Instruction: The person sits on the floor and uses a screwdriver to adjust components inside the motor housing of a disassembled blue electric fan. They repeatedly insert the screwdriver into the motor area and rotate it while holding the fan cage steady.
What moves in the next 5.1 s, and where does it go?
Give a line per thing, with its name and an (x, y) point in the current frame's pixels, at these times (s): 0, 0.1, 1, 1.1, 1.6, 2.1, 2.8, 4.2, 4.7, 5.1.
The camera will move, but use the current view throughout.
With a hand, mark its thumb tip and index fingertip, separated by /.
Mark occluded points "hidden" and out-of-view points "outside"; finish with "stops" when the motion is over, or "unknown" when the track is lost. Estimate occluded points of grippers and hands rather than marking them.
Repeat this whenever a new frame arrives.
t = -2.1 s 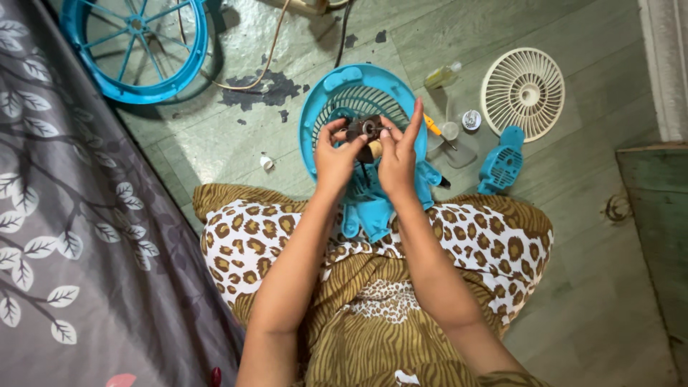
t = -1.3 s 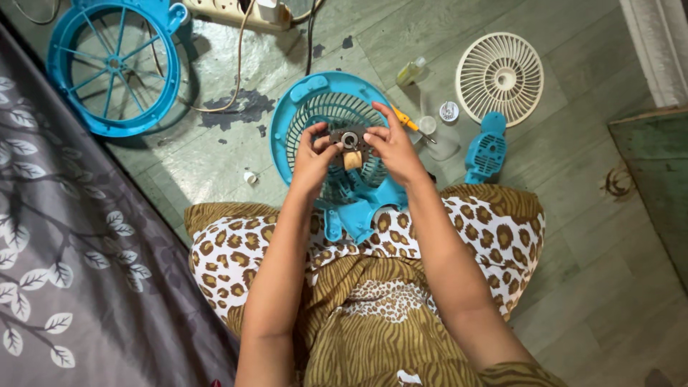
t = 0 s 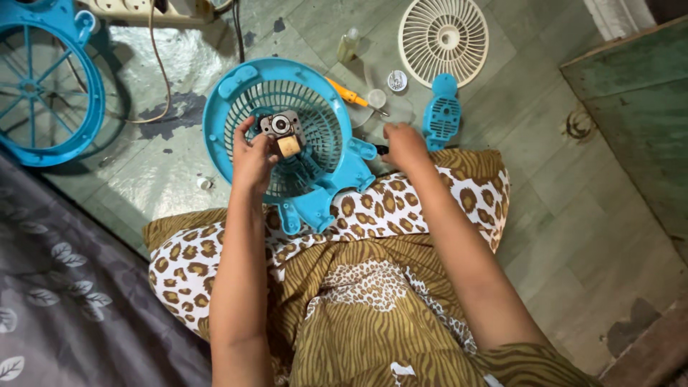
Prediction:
black motor bearing bracket: (382, 149) (382, 150) (359, 119) (321, 122) (271, 123) (279, 126) (279, 125) (285, 122) (285, 121) (273, 120)
left hand: (267, 137)/(253, 120) (267, 138)/(253, 122) (279, 135)/(263, 117) (280, 134)/(263, 121) (278, 135)/(261, 124) (280, 136)/(275, 116) (279, 136)/(270, 116) (272, 134)/(267, 116) stops
right hand: (385, 158)/(388, 137) (385, 160)/(386, 139) (367, 132)/(370, 111) (333, 134)/(329, 111) (288, 131)/(279, 106) (289, 135)/(282, 116) (292, 133)/(286, 115) (303, 126)/(301, 113) (332, 107)/(340, 77) (332, 131)/(331, 113)

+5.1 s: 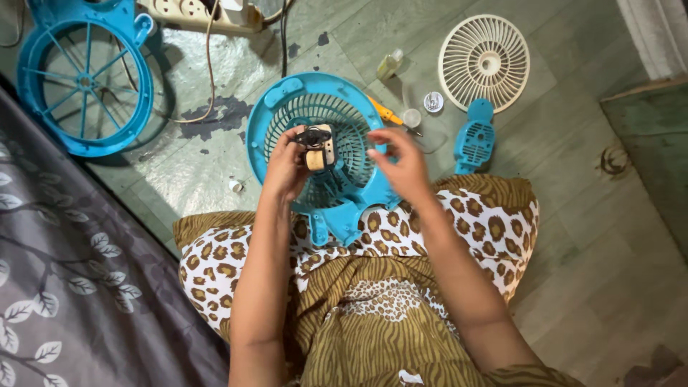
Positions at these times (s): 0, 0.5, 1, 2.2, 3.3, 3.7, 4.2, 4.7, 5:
orange-handled screwdriver: (388, 114) (388, 114) (388, 114) (388, 114) (383, 118) (417, 93) (399, 137) (390, 153) (384, 156)
right hand: (370, 153)/(371, 136) (365, 130)/(371, 109) (403, 165)/(404, 165) (338, 138)/(341, 135) (379, 125)/(383, 115) (420, 117)/(430, 93) (393, 139)/(399, 124) (379, 153)/(386, 142) (370, 155)/(376, 143)

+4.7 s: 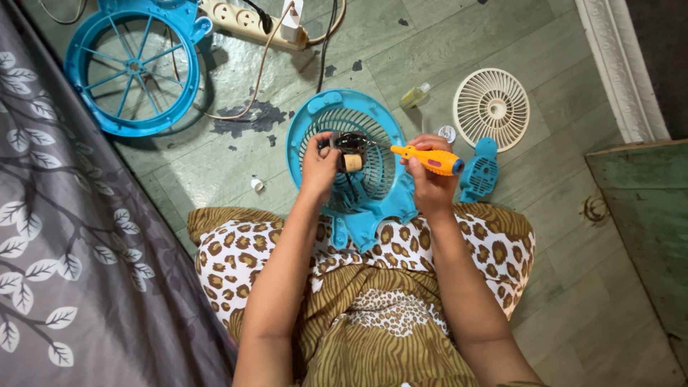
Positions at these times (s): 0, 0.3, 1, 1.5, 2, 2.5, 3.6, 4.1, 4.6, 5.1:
orange-handled screwdriver: (424, 158) (419, 159) (407, 155) (408, 150) (412, 156) (406, 162) (412, 154) stops
right hand: (411, 158)/(419, 148) (403, 158)/(412, 147) (398, 162)/(408, 146) (400, 161)/(408, 142) (399, 166)/(409, 140) (395, 170)/(403, 152) (392, 159)/(401, 144) (397, 157)/(404, 141) (391, 158)/(404, 143) (390, 159)/(401, 139)

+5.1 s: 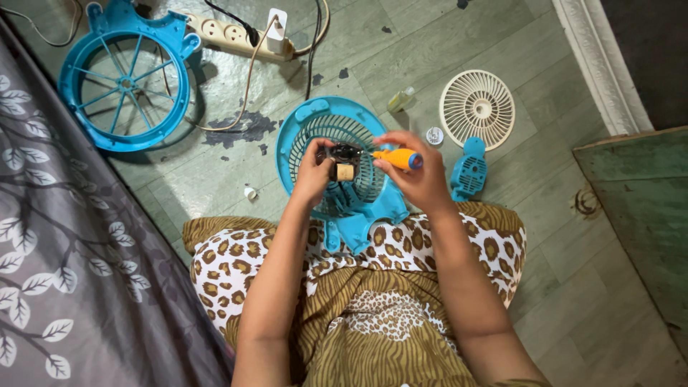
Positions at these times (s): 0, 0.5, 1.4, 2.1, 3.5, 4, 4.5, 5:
right hand: (373, 162)/(384, 142) (372, 157)/(387, 145) (378, 157)/(394, 145) (382, 155)/(395, 141) (380, 160)/(394, 143) (377, 169)/(389, 150) (382, 172)/(387, 153) (382, 177)/(386, 158)

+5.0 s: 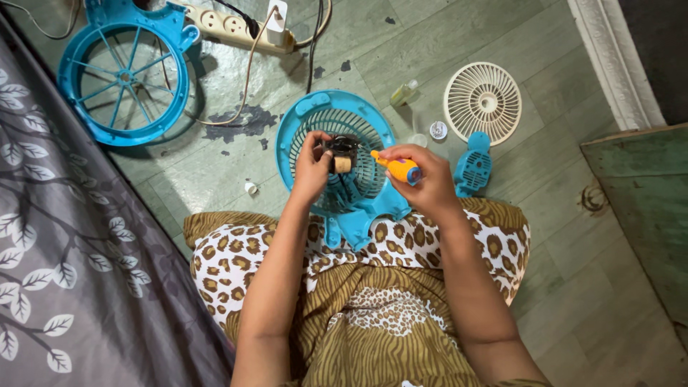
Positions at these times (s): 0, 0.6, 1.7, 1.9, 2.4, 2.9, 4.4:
orange-handled screwdriver: (396, 167) (396, 159) (391, 163) (396, 163) (390, 153) (390, 154) (406, 139)
right hand: (385, 173)/(389, 154) (383, 163)/(404, 150) (393, 177)/(410, 161) (396, 174)/(414, 153) (399, 171)/(403, 148) (387, 164)/(401, 149) (420, 161)/(430, 143)

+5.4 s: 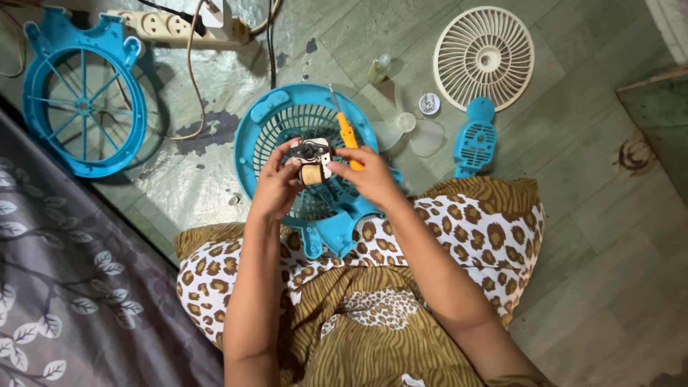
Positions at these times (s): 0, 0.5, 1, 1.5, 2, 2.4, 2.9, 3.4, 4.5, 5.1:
orange-handled screwdriver: (347, 133) (349, 132) (346, 118) (370, 149) (360, 190) (360, 189) (356, 185) (355, 178) (329, 180) (328, 165)
left hand: (298, 160)/(299, 141) (299, 160)/(297, 139) (306, 161)/(301, 145) (298, 161)/(285, 133) (297, 159)/(290, 136) (298, 159)/(291, 137) (300, 160)/(294, 138) (296, 157)/(290, 135) (302, 159)/(301, 141) (302, 162)/(302, 144)
right hand: (331, 166)/(337, 152) (329, 166)/(337, 145) (333, 159)/(332, 146) (377, 174)/(382, 150) (373, 207)/(370, 186) (370, 206)/(368, 184) (357, 195)/(366, 177) (361, 184)/(371, 172) (350, 192)/(337, 184) (330, 169)/(332, 151)

